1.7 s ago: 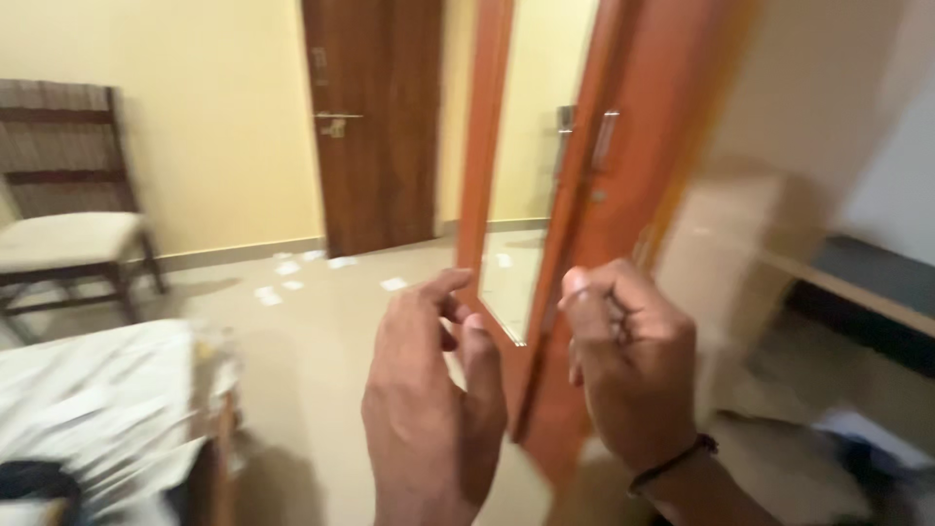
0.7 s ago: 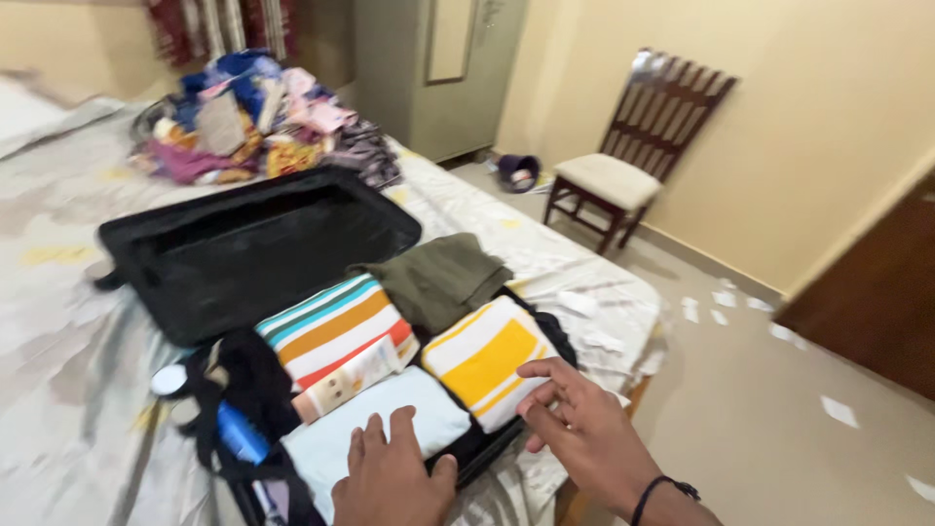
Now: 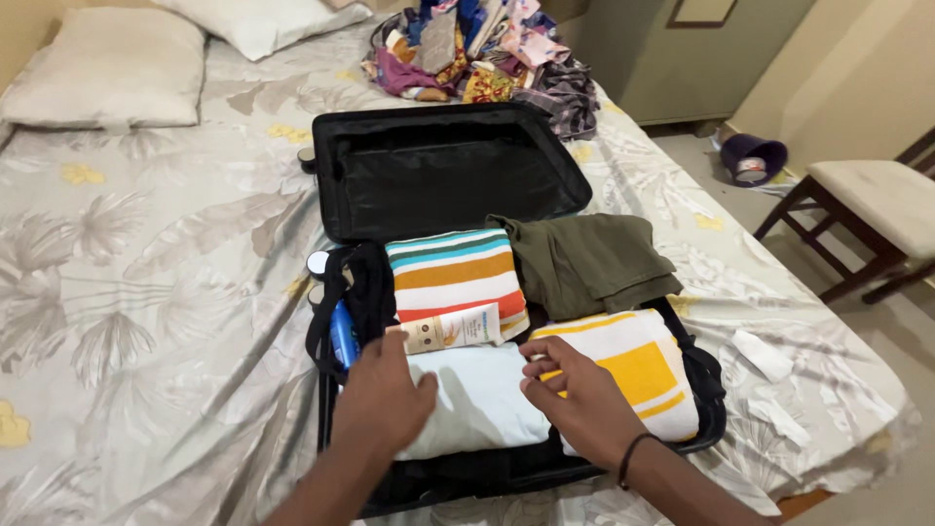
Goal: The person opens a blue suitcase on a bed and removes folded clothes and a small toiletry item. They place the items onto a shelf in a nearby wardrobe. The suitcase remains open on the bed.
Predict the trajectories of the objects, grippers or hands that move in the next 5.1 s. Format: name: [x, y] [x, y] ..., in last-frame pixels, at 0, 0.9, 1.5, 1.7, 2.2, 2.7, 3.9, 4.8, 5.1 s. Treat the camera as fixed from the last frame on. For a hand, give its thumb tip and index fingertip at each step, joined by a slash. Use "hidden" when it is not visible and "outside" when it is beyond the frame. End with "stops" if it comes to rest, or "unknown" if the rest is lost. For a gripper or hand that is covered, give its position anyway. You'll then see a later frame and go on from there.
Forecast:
cream and white face wash tube: [446, 330] [449, 332] [471, 334] [477, 309] [517, 356] [650, 344] hidden hidden hidden
left hand: [430, 377]/[397, 340] [410, 351]/[405, 327] [421, 344]/[427, 349] [411, 318]/[433, 345] [471, 286]/[474, 331] [644, 326]/[634, 360] unknown
right hand: [524, 385]/[525, 356] [550, 393]/[550, 364] [529, 399]/[543, 339] [508, 374]/[538, 277] [522, 415]/[538, 362] [651, 433]/[699, 398] unknown

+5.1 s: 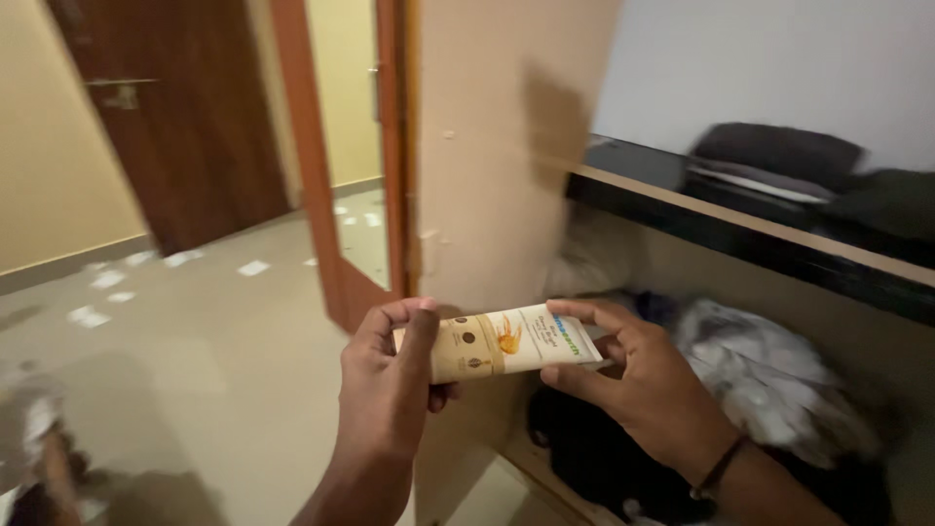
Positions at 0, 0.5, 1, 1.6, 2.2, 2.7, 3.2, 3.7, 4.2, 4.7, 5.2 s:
cream and white face wash tube: [500, 342] [568, 307] [679, 189] [733, 158] [674, 163] [612, 177] [625, 157] [620, 155] [642, 147] stops
left hand: [432, 300]/[445, 320] [523, 242]/[521, 260] [650, 136]/[636, 157] [711, 158]/[694, 134] [673, 162]/[660, 155] [610, 174]/[612, 166] [624, 173]/[627, 167] [627, 175]/[616, 175] [655, 138]/[645, 131] [654, 144]/[646, 115] [601, 169]/[599, 144]
right hand: [548, 376]/[543, 314] [610, 347]/[625, 299] [690, 227]/[694, 186] [741, 185]/[751, 150] [673, 171]/[691, 163] [673, 177]/[677, 174] [663, 178]/[665, 174] [659, 178]/[661, 171] [684, 174]/[690, 164] [694, 200]/[725, 165] [635, 208]/[650, 191]

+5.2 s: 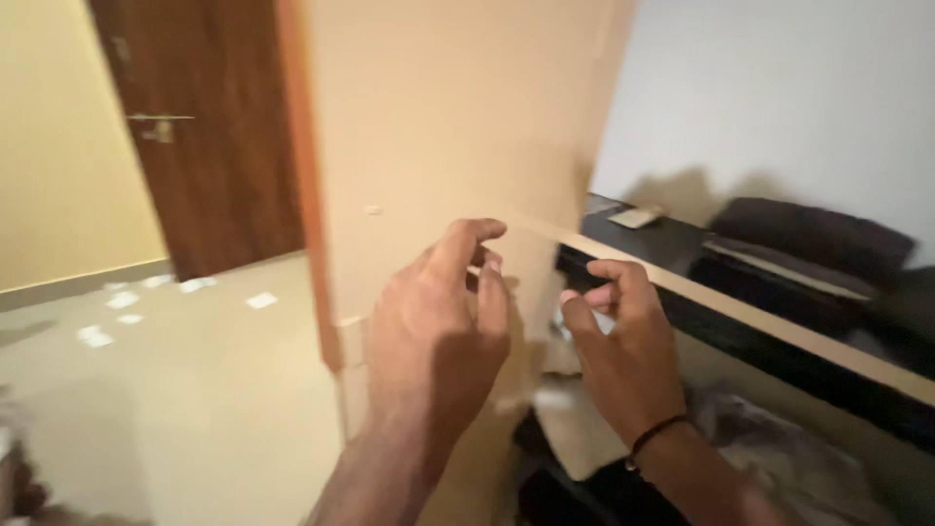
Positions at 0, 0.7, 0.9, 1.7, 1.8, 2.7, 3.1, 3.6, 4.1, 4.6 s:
left hand: [490, 265]/[492, 227] outside outside unknown
right hand: [570, 299]/[594, 273] outside outside unknown

